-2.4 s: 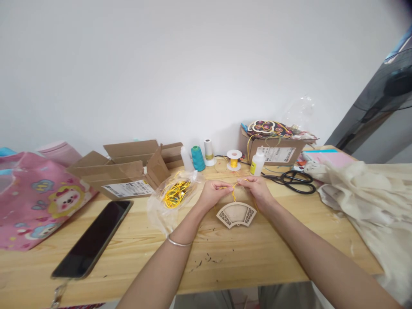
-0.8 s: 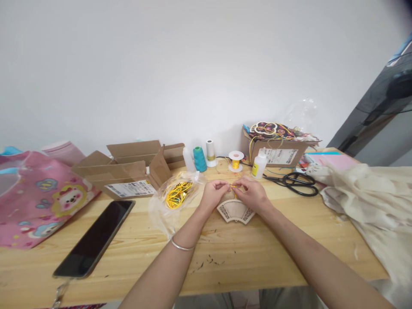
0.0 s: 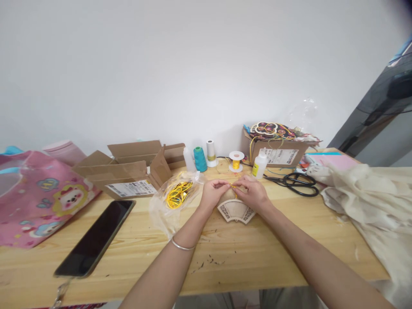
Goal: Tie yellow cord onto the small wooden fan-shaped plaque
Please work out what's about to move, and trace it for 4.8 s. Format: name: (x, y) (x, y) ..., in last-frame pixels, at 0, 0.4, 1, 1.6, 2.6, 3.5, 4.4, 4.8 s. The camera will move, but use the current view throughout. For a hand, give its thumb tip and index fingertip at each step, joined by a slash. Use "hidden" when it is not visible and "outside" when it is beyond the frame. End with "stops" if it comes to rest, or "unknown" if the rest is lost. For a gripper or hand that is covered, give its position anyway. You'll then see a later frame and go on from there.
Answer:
right hand: (234, 187)/(232, 185) (233, 186)/(230, 185) (258, 170)/(251, 178) (234, 188)/(231, 190) (240, 181)/(237, 182) (237, 183)/(235, 177) (235, 185)/(233, 188) (236, 184)/(234, 186)

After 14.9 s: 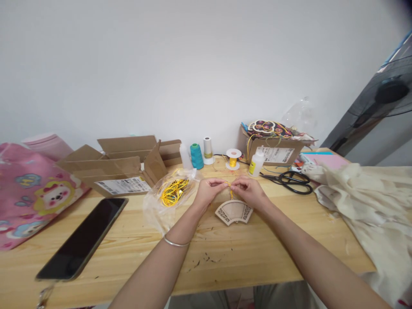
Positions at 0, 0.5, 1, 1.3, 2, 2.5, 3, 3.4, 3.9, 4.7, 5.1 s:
right hand: (231, 186)/(230, 187) (231, 186)/(231, 188) (232, 185)/(230, 185) (232, 186)/(230, 185) (232, 188)/(232, 189) (236, 186)/(236, 188) (232, 187)/(230, 186) (233, 187)/(229, 188) (232, 188)/(229, 186) (246, 172)/(244, 171) (232, 187)/(230, 187)

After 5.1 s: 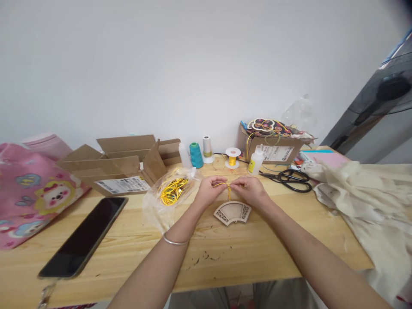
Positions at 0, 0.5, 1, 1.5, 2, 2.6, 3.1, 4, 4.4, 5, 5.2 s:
right hand: (232, 185)/(229, 186) (236, 184)/(235, 186) (236, 180)/(236, 182) (232, 183)/(232, 185) (233, 182)/(233, 184) (236, 178)/(236, 179) stops

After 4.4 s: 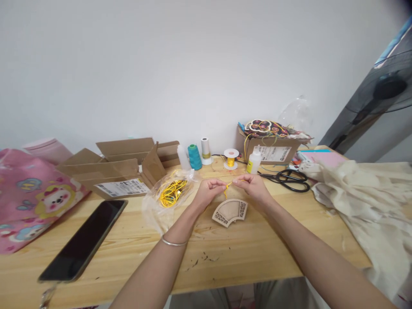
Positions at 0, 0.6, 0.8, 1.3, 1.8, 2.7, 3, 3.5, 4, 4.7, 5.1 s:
right hand: (233, 181)/(234, 182) (233, 180)/(233, 180) (233, 180)/(234, 181) (231, 182)/(233, 182) (231, 181)/(232, 184) (231, 182)/(231, 184) (232, 182)/(233, 183) (234, 181)/(240, 185) (235, 182)/(243, 186) (237, 183)/(232, 185) (229, 188)/(225, 185)

